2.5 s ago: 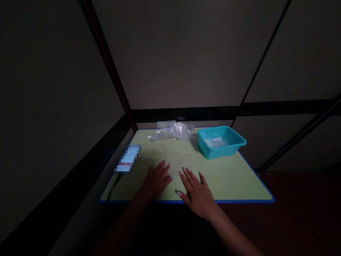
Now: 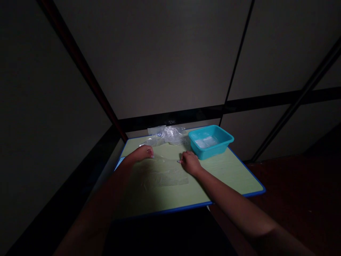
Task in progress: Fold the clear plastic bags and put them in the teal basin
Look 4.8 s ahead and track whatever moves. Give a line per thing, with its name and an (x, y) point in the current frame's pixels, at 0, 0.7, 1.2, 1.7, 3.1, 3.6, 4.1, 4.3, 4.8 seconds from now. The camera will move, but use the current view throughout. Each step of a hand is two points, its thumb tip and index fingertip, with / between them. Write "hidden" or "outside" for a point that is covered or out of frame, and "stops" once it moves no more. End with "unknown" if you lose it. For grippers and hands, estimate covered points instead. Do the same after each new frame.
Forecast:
left hand: (155, 157)/(152, 156) (151, 165)/(151, 167) (149, 167)/(149, 169) (173, 166)/(169, 155) (165, 174)/(162, 162) (163, 173)/(161, 162) (164, 172)/(161, 159) (165, 175)/(161, 163) unknown
right hand: (181, 161)/(182, 160) (179, 164)/(175, 159) (176, 174)/(171, 162) (177, 172)/(171, 162) (177, 185)/(175, 168) (167, 200)/(167, 179) (172, 177)/(173, 161) (172, 174)/(174, 160) (179, 176)/(178, 161)

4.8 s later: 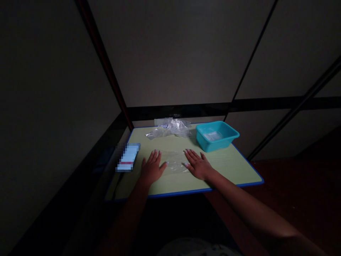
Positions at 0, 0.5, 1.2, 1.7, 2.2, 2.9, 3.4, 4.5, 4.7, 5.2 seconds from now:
right hand: (185, 164)/(185, 152) (190, 170)/(186, 154) (200, 188)/(193, 180) (200, 185)/(192, 175) (188, 182)/(184, 174) (192, 171)/(191, 173) (188, 159)/(186, 160) (185, 156)/(183, 154) (184, 157)/(182, 153) (189, 154)/(188, 151)

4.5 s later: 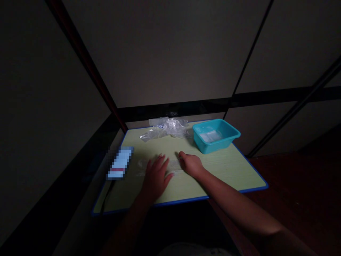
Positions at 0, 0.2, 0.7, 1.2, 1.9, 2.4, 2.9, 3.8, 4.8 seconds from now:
left hand: (169, 171)/(168, 159) (180, 179)/(177, 163) (180, 177)/(176, 162) (176, 182)/(174, 164) (157, 183)/(153, 167) (176, 176)/(171, 162) (152, 170)/(148, 160) (191, 175)/(183, 160) (155, 172)/(156, 161)
right hand: (181, 160)/(179, 157) (181, 160)/(179, 156) (186, 158)/(185, 154) (179, 177)/(178, 161) (177, 178)/(177, 161) (181, 176)/(177, 162) (180, 176)/(177, 161) (189, 179)/(184, 164) (188, 178)/(187, 160)

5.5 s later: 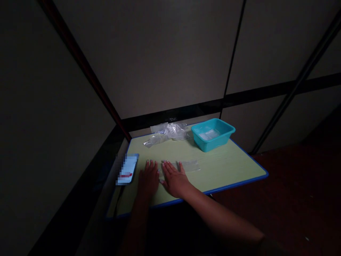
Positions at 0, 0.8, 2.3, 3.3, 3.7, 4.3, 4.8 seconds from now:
left hand: (157, 172)/(157, 163) (175, 172)/(172, 159) (173, 171)/(168, 160) (162, 169)/(159, 161) (160, 171)/(155, 162) (157, 188)/(156, 175) (156, 192)/(153, 180)
right hand: (161, 180)/(163, 165) (190, 169)/(189, 156) (190, 169)/(190, 157) (189, 170)/(189, 157) (189, 170)/(189, 157) (191, 170)/(189, 157) (198, 170)/(193, 158)

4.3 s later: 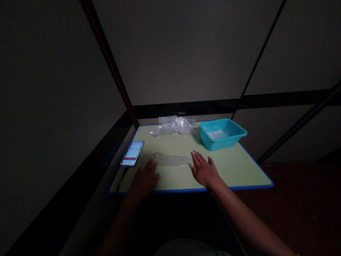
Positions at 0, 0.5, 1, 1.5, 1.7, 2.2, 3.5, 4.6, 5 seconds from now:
left hand: (157, 176)/(157, 164) (155, 178)/(154, 167) (158, 157)/(156, 155) (158, 159)/(157, 157) (157, 158)/(158, 157) (156, 158)/(156, 158) (155, 162)/(156, 163) (160, 172)/(161, 162) (168, 167)/(165, 155)
right hand: (192, 165)/(192, 153) (199, 167)/(196, 155) (200, 166)/(198, 156) (199, 166)/(198, 157) (199, 166)/(198, 157) (179, 171)/(174, 161) (164, 171)/(158, 162) (165, 168)/(162, 158) (166, 170)/(162, 158)

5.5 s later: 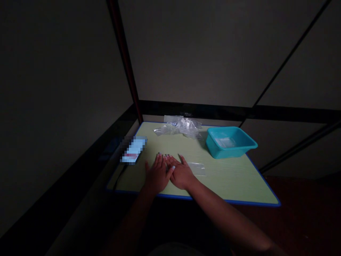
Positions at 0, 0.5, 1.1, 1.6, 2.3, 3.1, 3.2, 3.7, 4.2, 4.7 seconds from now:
clear plastic bag: (188, 168) (188, 168) (188, 168) (188, 168) (188, 168) (188, 168) (188, 168) (183, 169) (182, 171) (172, 172)
left hand: (171, 167)/(167, 158) (162, 168)/(157, 158) (165, 170)/(161, 159) (158, 169)/(157, 159) (157, 170)/(161, 158) (165, 171)/(165, 160) (165, 171)/(165, 161) (167, 175)/(167, 161) (169, 176)/(172, 163) (173, 181)/(174, 168)
right hand: (168, 171)/(164, 159) (167, 171)/(164, 159) (167, 172)/(165, 158) (163, 171)/(160, 158) (166, 168)/(162, 157) (198, 165)/(201, 164) (198, 165)/(201, 165) (197, 166)/(201, 165) (197, 161)/(199, 157) (188, 152)/(190, 147)

